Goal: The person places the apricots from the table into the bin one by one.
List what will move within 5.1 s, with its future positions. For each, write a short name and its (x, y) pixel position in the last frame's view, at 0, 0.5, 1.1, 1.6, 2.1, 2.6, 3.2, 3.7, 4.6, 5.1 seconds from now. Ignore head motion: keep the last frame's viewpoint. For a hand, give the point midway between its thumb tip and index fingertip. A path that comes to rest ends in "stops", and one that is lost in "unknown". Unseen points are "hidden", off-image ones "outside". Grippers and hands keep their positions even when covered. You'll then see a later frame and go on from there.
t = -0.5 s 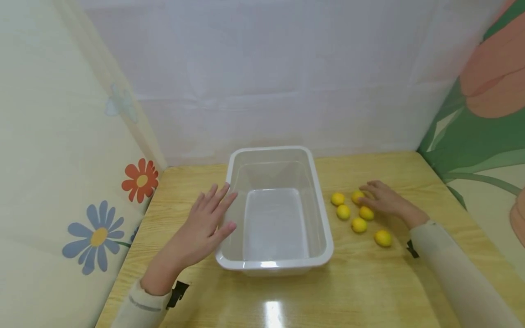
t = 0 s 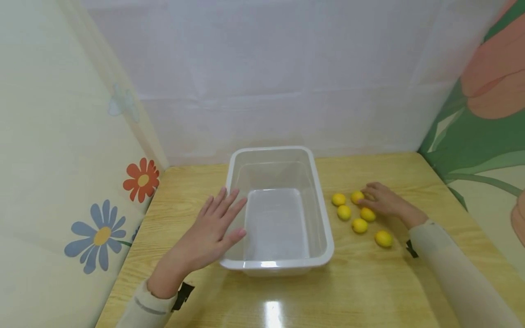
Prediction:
yellow apricot: (358, 197) (360, 191) (354, 181) (344, 179) (335, 181) (318, 192) (296, 211) (256, 240) stops
right hand: (350, 196) (353, 191) (348, 181) (340, 180) (330, 183) (314, 193) (293, 212) (293, 209) (320, 194) (339, 190)

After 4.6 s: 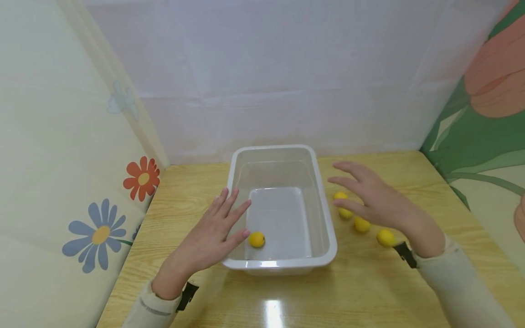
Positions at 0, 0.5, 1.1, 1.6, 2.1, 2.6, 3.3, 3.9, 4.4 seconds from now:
yellow apricot: (370, 214) (370, 214) (370, 214) (370, 214) (370, 214) (370, 214) (369, 214) (372, 206) (367, 198)
right hand: (323, 193) (342, 189) (358, 193) (362, 200) (363, 205) (363, 209) (362, 212) (364, 206) (360, 201)

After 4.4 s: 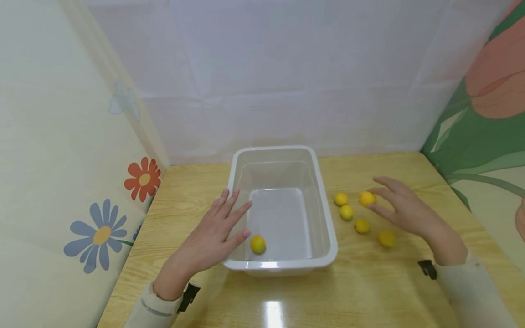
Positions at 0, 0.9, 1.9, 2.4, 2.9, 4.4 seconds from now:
yellow apricot: (367, 199) (337, 200) (304, 221) (304, 259) stops
right hand: (361, 202) (331, 201) (296, 218) (309, 209) (332, 206) (376, 227)

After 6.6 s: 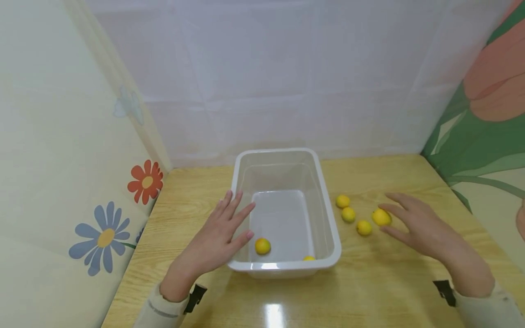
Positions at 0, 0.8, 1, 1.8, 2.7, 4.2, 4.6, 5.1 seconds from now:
yellow apricot: (381, 217) (346, 212) (340, 213) (265, 193) stops
right hand: (369, 219) (337, 213) (328, 213) (309, 213) (341, 201) (357, 227) stops

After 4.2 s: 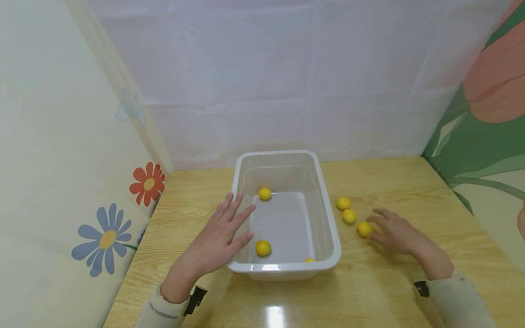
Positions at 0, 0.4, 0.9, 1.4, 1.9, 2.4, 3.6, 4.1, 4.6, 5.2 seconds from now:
yellow apricot: (365, 229) (365, 229) (362, 228) (365, 221) (364, 211) (348, 204) (266, 206) stops
right hand: (358, 229) (358, 230) (354, 229) (358, 223) (358, 213) (338, 206) (314, 209) (325, 205) (335, 201) (342, 200)

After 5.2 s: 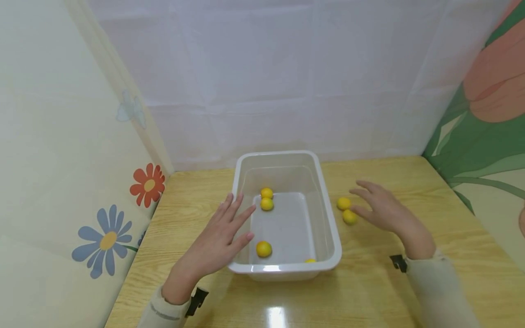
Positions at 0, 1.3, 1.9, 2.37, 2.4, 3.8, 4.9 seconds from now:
yellow apricot: (349, 217) (349, 215) (353, 209) (351, 201) (351, 201) (314, 216) (307, 247)
right hand: (342, 200) (341, 217) (345, 211) (344, 203) (343, 203) (306, 216) (326, 200)

